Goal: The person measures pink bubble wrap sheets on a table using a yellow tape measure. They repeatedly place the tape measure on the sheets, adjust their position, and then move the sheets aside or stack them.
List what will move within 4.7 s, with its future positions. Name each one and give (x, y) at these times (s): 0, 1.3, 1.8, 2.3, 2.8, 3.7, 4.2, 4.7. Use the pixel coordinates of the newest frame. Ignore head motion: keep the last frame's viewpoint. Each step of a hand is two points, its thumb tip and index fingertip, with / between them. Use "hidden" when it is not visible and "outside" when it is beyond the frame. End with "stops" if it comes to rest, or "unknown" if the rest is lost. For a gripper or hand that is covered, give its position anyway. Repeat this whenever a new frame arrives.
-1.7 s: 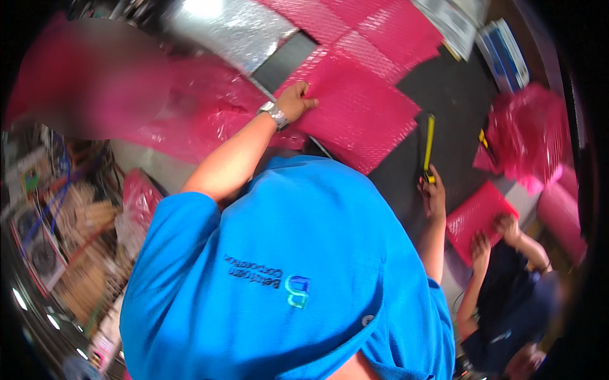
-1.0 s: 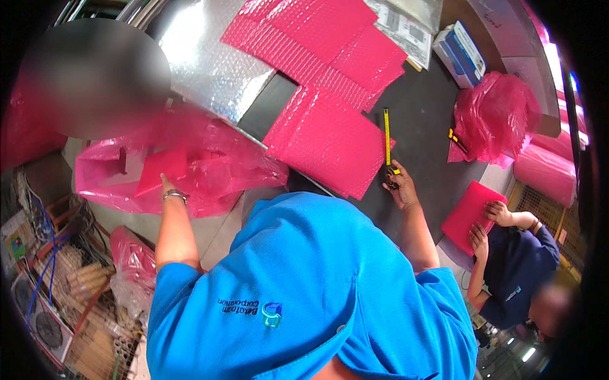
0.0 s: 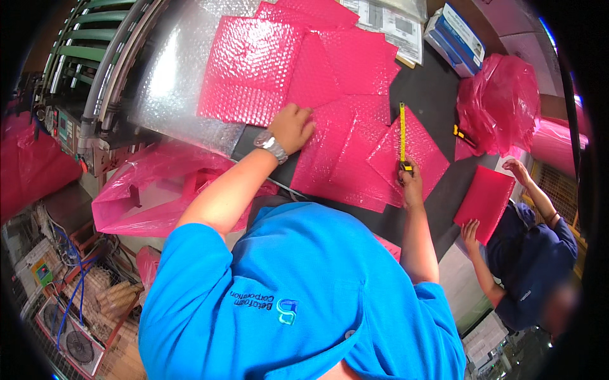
yellow tape measure: (406, 167) (413, 190) (409, 184) (406, 183) (411, 182) (411, 184) (418, 176) (418, 176)
pink bubble wrap sheet: (409, 157) (476, 203) (476, 203) (476, 203) (476, 203) hidden hidden hidden
pink bubble wrap sheet: (249, 71) (327, 146) (325, 144) (324, 145) (324, 146) (182, 198) (183, 201) hidden
bunch of pink bubble wrap sheets: hidden hidden hidden hidden hidden (276, 58) (276, 58) (284, 49)
left hand: (305, 122)/(305, 104) (290, 142)/(281, 130) (288, 143)/(278, 129) (288, 142)/(278, 131) (284, 147)/(279, 134) (188, 215)/(182, 219) (168, 208)/(172, 215) (210, 170)/(206, 162)
right hand: (400, 173)/(404, 157) (406, 195)/(404, 180) (403, 191)/(399, 173) (401, 191)/(397, 171) (407, 190)/(404, 171) (408, 152)/(423, 141) (347, 109)/(366, 97) (309, 53)/(333, 50)

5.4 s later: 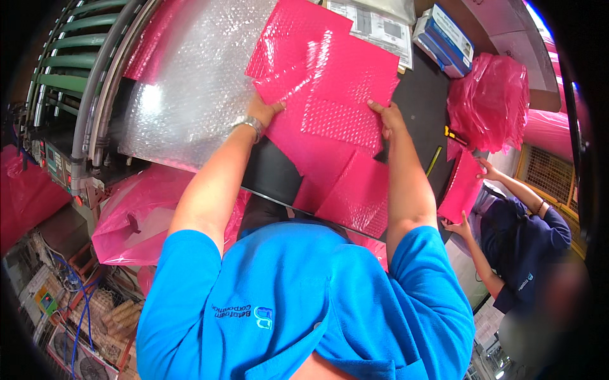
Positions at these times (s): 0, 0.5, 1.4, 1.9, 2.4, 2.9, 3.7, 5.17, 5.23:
yellow tape measure: (427, 173) (427, 173) (427, 173) (427, 173) (427, 173) (427, 173) (427, 173) (413, 191) (413, 189)
large pink plastic bag: (152, 217) (152, 217) (164, 221) (164, 222) (167, 276) (180, 226) (192, 226) (176, 216) (176, 216)
bunch of pink bubble wrap sheets: (333, 90) (338, 131) (187, 218) (164, 221) (180, 231) (192, 216) hidden hidden hidden
pink bubble wrap sheet: hidden hidden hidden hidden hidden hidden (229, 71) (314, 125) (309, 123)
left hand: (280, 103)/(263, 90) (302, 118)/(292, 105) (160, 241)/(166, 243) (230, 249)/(232, 248) (176, 344)/(181, 343) (196, 283)/(179, 278) (244, 203)/(249, 195) (290, 116)/(275, 109) (285, 113)/(278, 118)
right hand: (368, 103)/(381, 98) (363, 143)/(366, 129) (240, 201)/(228, 183) (188, 209)/(180, 201) (217, 249)/(214, 233) (281, 229)/(277, 196) (332, 236)/(335, 230) (404, 194)/(418, 190) (403, 191)/(416, 189)

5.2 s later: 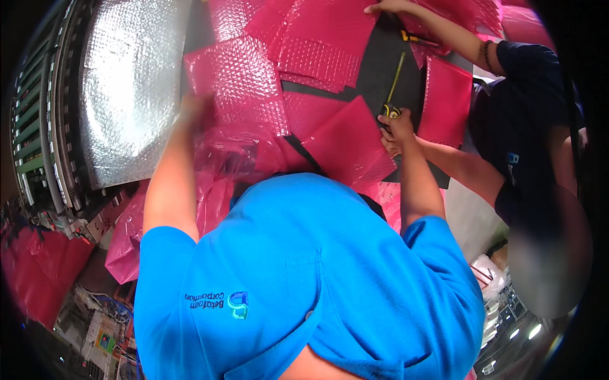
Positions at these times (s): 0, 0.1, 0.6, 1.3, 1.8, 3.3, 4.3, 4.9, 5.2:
yellow tape measure: (390, 111) (388, 110) (320, 120) (297, 113) (298, 113) (306, 109) (153, 55) (251, 122) (271, 123)
pink bubble wrap sheet: (238, 87) (230, 88) (220, 100) (218, 101) (218, 102) (174, 213) hidden hidden hidden
pink bubble wrap sheet: hidden hidden hidden (118, 79) (118, 79) (118, 79) (108, 70) (154, 154) (171, 139)
left hand: (213, 90)/(201, 91) (206, 90)/(204, 98) (208, 121)/(209, 121) (211, 121)/(212, 125) (210, 119)/(214, 124) (177, 211)/(184, 218) (168, 196)/(166, 193) (190, 136)/(179, 113) (163, 123)/(139, 118)
right hand: (380, 118)/(398, 109) (377, 115)/(394, 109) (331, 123)/(334, 106) (320, 109)/(316, 97) (320, 108)/(315, 98) (328, 101)/(331, 85) (169, 52)/(183, 37) (283, 113)/(289, 99) (300, 115)/(300, 99)

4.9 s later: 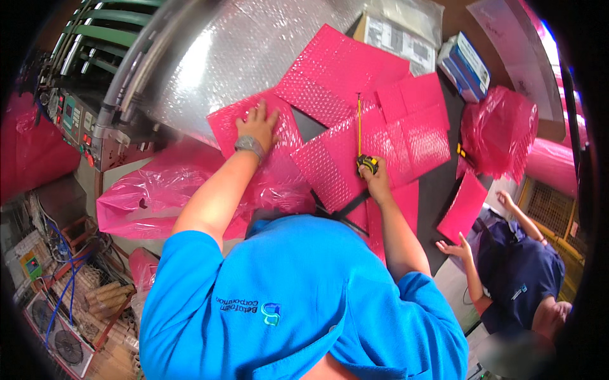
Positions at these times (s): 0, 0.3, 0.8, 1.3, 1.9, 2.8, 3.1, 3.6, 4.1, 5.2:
yellow tape measure: (367, 164) (377, 169) (338, 117) (327, 101) (324, 102) (328, 94) (313, 119) (312, 137) (358, 150) (318, 101)
pink bubble wrap sheet: (257, 131) (272, 129) (236, 109) (235, 109) (234, 108) (205, 221) (191, 229) (183, 192) hidden hidden
pink bubble wrap sheet: (338, 74) (338, 74) (338, 74) (338, 74) (338, 74) (327, 76) (331, 108) stops
pink bubble wrap sheet: hidden hidden hidden hidden hidden hidden (277, 65) (277, 65) (309, 61) (227, 128)
left hand: (274, 137)/(277, 111) (256, 109)/(239, 87) (213, 104)/(186, 92) (231, 110)/(192, 95) (229, 111)/(190, 96) (195, 245)/(194, 247) (187, 248)/(184, 253) (193, 200)/(193, 213) (276, 86)/(288, 69) (243, 128)/(233, 101)
right hand: (360, 166)/(368, 159) (371, 175)/(377, 163) (339, 125)/(339, 110) (332, 107)/(327, 95) (329, 106)/(325, 95) (322, 96)/(330, 87) (309, 124)/(316, 112) (310, 143)/(317, 130) (353, 158)/(357, 144) (322, 103)/(318, 95)

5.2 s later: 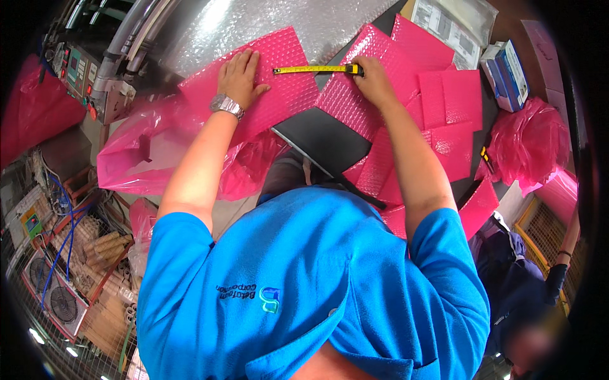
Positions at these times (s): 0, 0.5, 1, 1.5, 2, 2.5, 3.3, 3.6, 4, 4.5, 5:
yellow tape measure: (353, 69) (349, 61) (350, 62) (393, 117) (303, 117) (399, 111) (401, 116) (399, 110) (395, 107) (400, 111) (380, 109)
pink bubble wrap sheet: (249, 84) (252, 83) (251, 87) (282, 102) (276, 104) hidden hidden hidden hidden hidden hidden
pink bubble wrap sheet: hidden hidden (316, 15) (337, 21) (324, 4) (276, 60) (306, 85) (308, 82) (322, 81) (354, 109) (354, 109)
pink bubble wrap sheet: hidden hidden hidden hidden hidden hidden hidden hidden outside (346, 23) (298, 37)
left hand: (267, 85)/(260, 55) (265, 87)/(272, 74) (266, 87)/(270, 72) (295, 35)/(282, 16) (280, 34)/(273, 27) (273, 107)/(273, 106) (288, 114)/(279, 99) (272, 100)/(277, 78) (291, 90)/(290, 73) (301, 48)/(316, 38) (297, 70)/(295, 43)
right hand: (357, 73)/(354, 63) (354, 63)/(348, 54) (353, 65)/(349, 55) (387, 127)/(390, 112) (299, 127)/(303, 98) (397, 114)/(402, 104) (397, 117)/(403, 110) (393, 113)/(399, 103) (387, 113)/(394, 103) (393, 116)/(401, 107) (377, 114)/(383, 103)

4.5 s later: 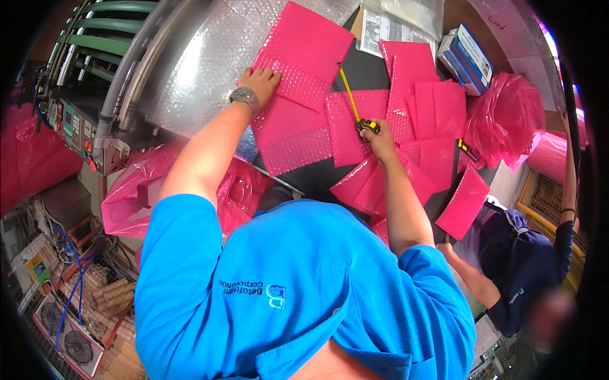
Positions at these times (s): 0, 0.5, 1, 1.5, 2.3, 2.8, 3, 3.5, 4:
yellow tape measure: (368, 126) (348, 129) (341, 128) (340, 129) (385, 130) (367, 84) (371, 90) (360, 121) (343, 118)
pink bubble wrap sheet: (303, 55) (262, 79) (258, 89) (259, 88) (284, 122) (289, 136) stops
pink bubble wrap sheet: hidden hidden hidden hidden (210, 12) (210, 12) (306, 55) (246, 46) (255, 59)
left hand: (266, 87)/(279, 75) (266, 109)/(260, 85) (270, 121)/(264, 93) (280, 117)/(282, 91) (276, 127)/(269, 103) (266, 130)/(252, 105) (268, 95)/(276, 73) (260, 89)/(260, 80) (257, 89)/(253, 70)
right hand: (362, 133)/(369, 122) (346, 134)/(350, 122) (341, 134)/(344, 124) (339, 134)/(343, 124) (378, 132)/(388, 123) (369, 79)/(377, 79) (370, 87)/(377, 81) (356, 125)/(363, 112) (342, 123)/(347, 111)

